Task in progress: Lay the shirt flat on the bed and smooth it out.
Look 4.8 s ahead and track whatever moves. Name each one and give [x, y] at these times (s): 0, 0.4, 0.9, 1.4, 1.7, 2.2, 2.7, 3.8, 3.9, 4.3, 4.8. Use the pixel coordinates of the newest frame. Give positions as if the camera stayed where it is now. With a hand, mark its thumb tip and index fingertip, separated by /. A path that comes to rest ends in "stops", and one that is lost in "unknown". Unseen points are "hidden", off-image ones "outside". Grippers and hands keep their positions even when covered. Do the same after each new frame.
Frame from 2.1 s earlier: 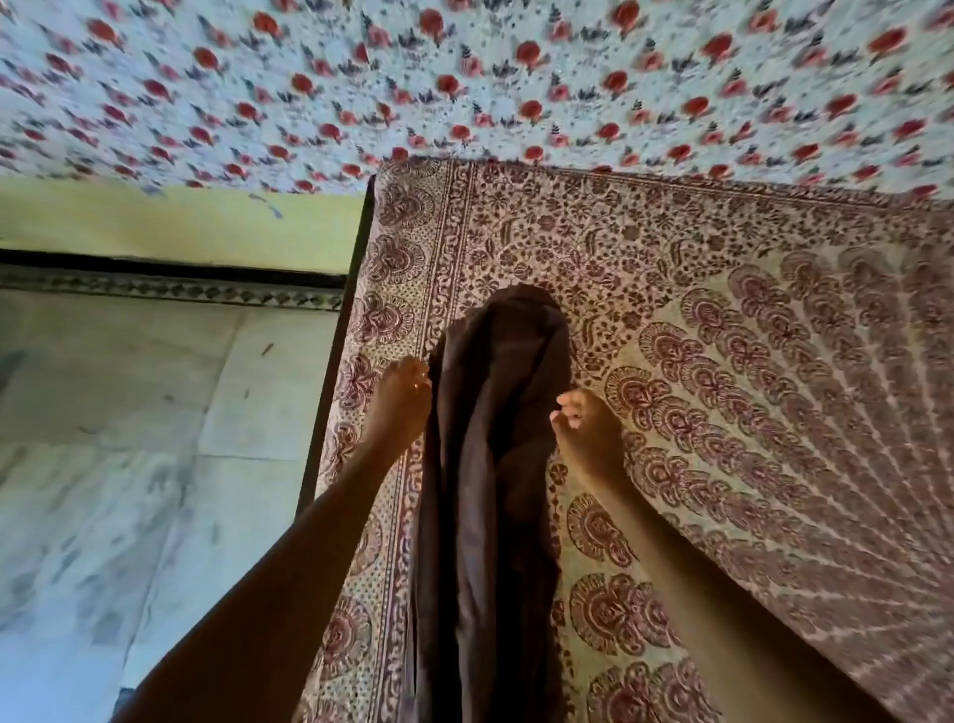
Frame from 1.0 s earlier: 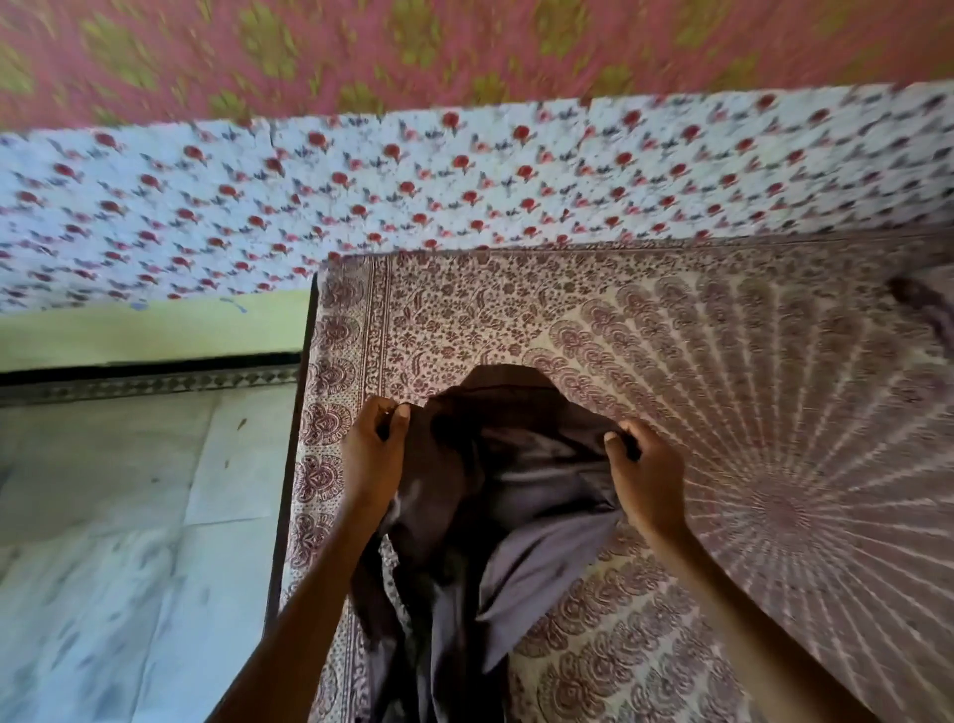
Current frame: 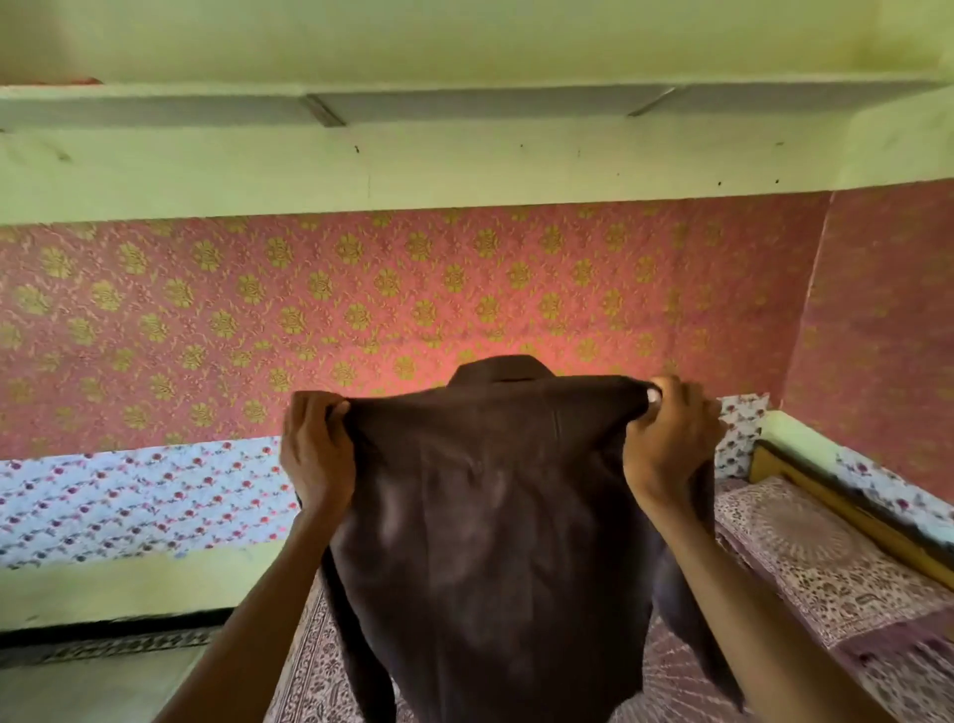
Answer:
dark brown long-sleeved shirt: [504, 566] [543, 685] outside [554, 703] [535, 708] [529, 674] [529, 661] stops
left hand: [335, 404]/[341, 411] [345, 475]/[356, 474] [422, 543]/[423, 547] [428, 626]/[429, 623] [441, 602]/[441, 605] [455, 594]/[453, 595] [457, 590]/[454, 589] [481, 567]/[475, 575] [469, 579]/[459, 579] [435, 585]/[435, 588] [460, 598]/[452, 588]
right hand: [659, 405]/[653, 389] [728, 489]/[720, 459] [743, 557]/[747, 539] [647, 589]/[642, 582] [604, 610]/[603, 606] [575, 585]/[577, 585] [578, 579]/[579, 577] [551, 572]/[552, 566] [535, 568]/[533, 562] [488, 594]/[496, 581] [497, 592]/[500, 579]

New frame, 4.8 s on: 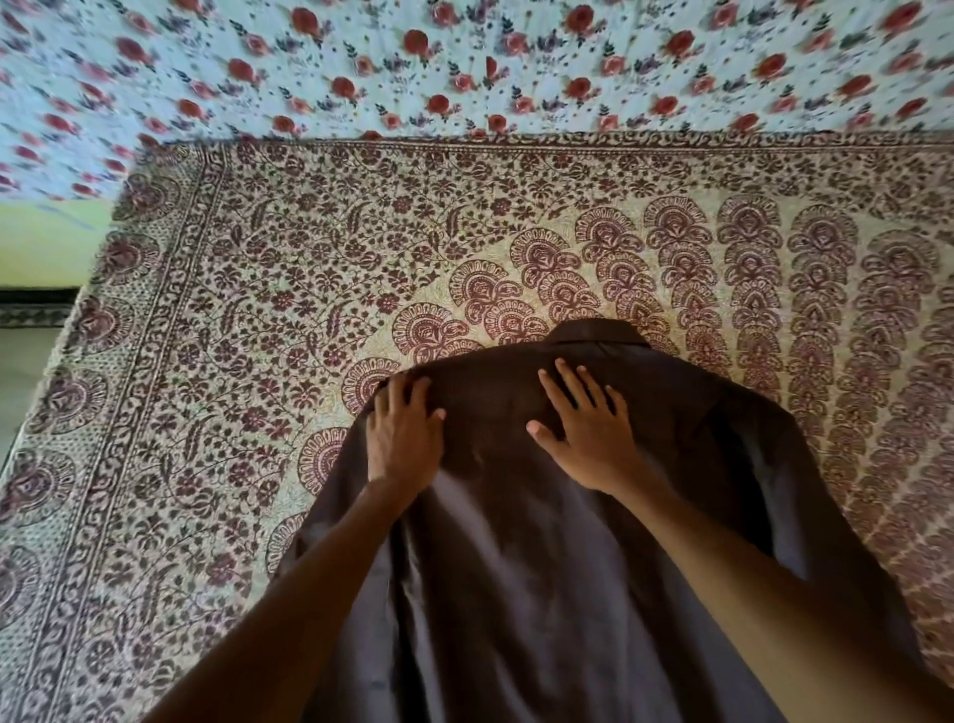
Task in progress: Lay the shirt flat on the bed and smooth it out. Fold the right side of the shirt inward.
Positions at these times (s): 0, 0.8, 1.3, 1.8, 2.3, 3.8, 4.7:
dark brown long-sleeved shirt: [589, 604] [570, 593] [591, 599] [593, 612] [611, 640] outside [615, 700]
left hand: [440, 413]/[425, 382] [681, 457]/[659, 392] [712, 448]/[697, 387] [731, 489]/[724, 413] [781, 574]/[775, 487] outside outside
right hand: [533, 423]/[544, 371] [829, 411]/[833, 412] [844, 423]/[855, 438] [904, 460]/[920, 464] outside outside outside

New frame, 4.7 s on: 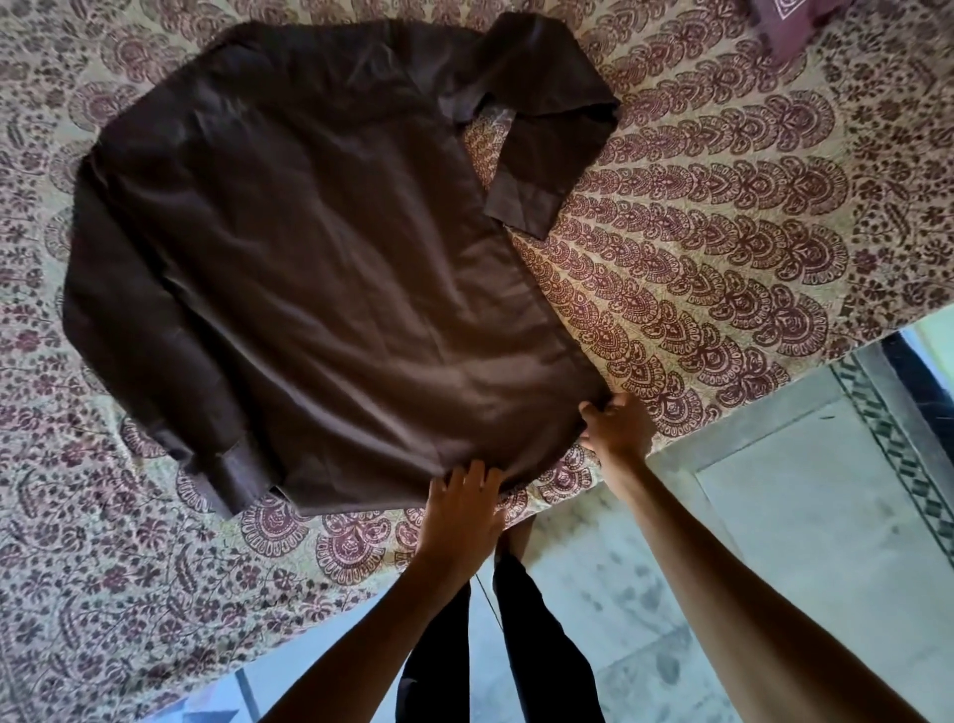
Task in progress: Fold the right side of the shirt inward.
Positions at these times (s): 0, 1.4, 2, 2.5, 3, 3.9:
dark brown long-sleeved shirt: [343, 268] [332, 280] [311, 301] [271, 316] [271, 311] [295, 316]
left hand: [495, 528]/[488, 491] [326, 505]/[323, 484] [224, 474]/[227, 454] [231, 476]/[240, 480] [273, 481]/[272, 465] [231, 572]/[256, 558]
right hand: [579, 404]/[591, 411] [457, 481]/[450, 476] [320, 515]/[307, 497] [316, 480]/[315, 493] [307, 490]/[315, 484] [375, 569]/[357, 529]

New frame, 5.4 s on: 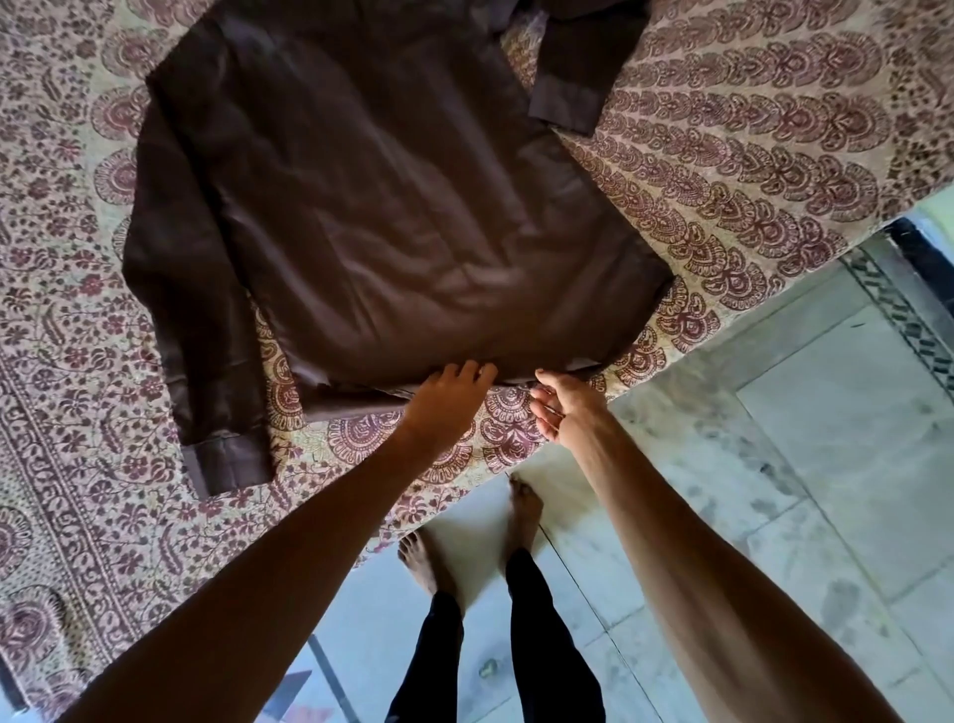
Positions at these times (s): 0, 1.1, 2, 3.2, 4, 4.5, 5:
dark brown long-sleeved shirt: [402, 179] [405, 180] [405, 198] [385, 200] [382, 214] [388, 146] [395, 98]
left hand: [455, 409]/[477, 382] [501, 395]/[485, 342] [443, 423]/[432, 410] [510, 327]/[492, 282] [497, 134]/[483, 107] [533, 3]/outside outside
right hand: [530, 377]/[536, 386] [536, 400]/[551, 401] [514, 423]/[501, 404] [647, 274]/[668, 248] [583, 91]/[620, 77] outside outside

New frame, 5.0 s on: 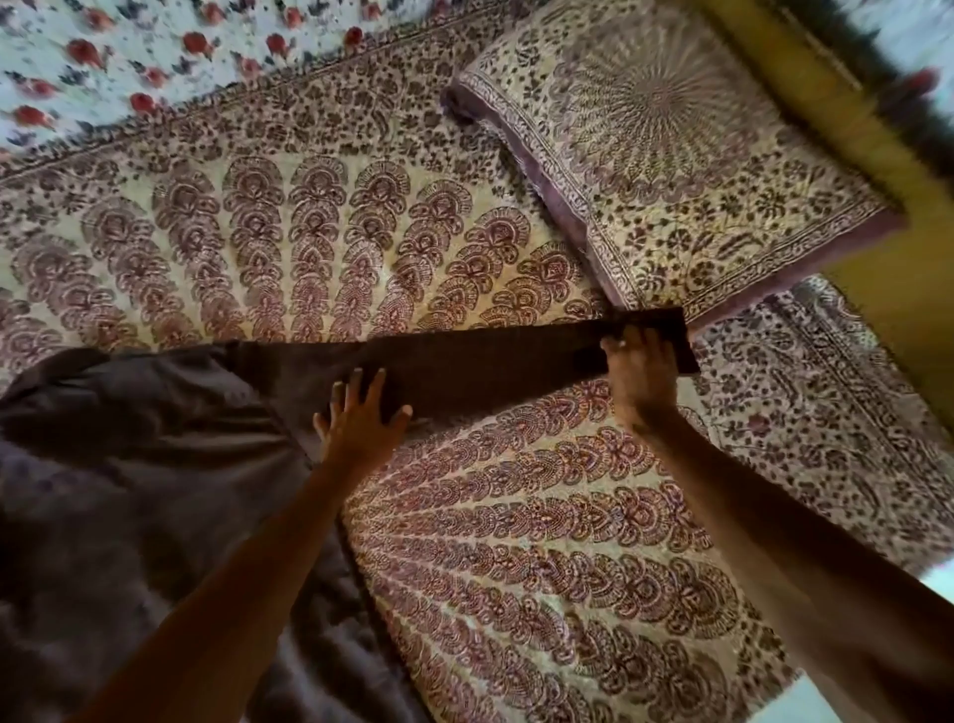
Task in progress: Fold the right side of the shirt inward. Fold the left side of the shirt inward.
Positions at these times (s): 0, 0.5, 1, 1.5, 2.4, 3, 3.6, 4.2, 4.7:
dark brown long-sleeved shirt: [149, 611] [144, 603] [148, 581] [148, 581] [148, 581] [148, 581] [148, 581] [137, 631] [136, 630]
left hand: [408, 406]/[380, 369] [400, 396]/[369, 370] [291, 375]/[280, 345] [322, 391]/[303, 339] [480, 397]/[452, 351] [136, 534]/[147, 514] outside outside outside
right hand: [618, 366]/[617, 348] [603, 429]/[610, 377] [339, 398]/[332, 356] [519, 357]/[548, 328] [575, 387]/[596, 351] [240, 500]/[229, 496] outside outside outside

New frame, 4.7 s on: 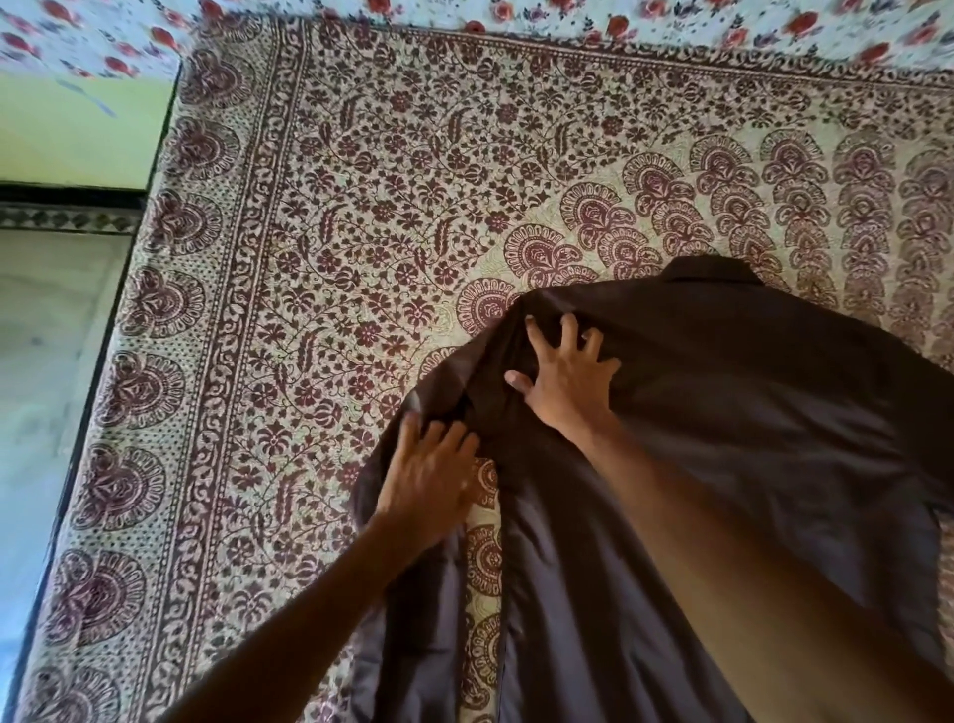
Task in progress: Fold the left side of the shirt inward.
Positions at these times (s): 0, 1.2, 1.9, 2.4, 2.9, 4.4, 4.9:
dark brown long-sleeved shirt: [723, 552] [589, 580] [490, 583] [694, 553] [694, 553] [742, 615] [837, 609]
left hand: [470, 481]/[466, 451] [104, 432]/[123, 429] [125, 407]/[125, 385] [427, 410]/[427, 364] [290, 376]/[251, 345] [518, 471]/[509, 480] [704, 523]/[695, 507]
right hand: [509, 373]/[535, 324] [267, 411]/[372, 371] [258, 407]/[365, 386] [494, 359]/[504, 316] [491, 361]/[510, 320] [539, 318]/[533, 309] [729, 326]/[720, 319]

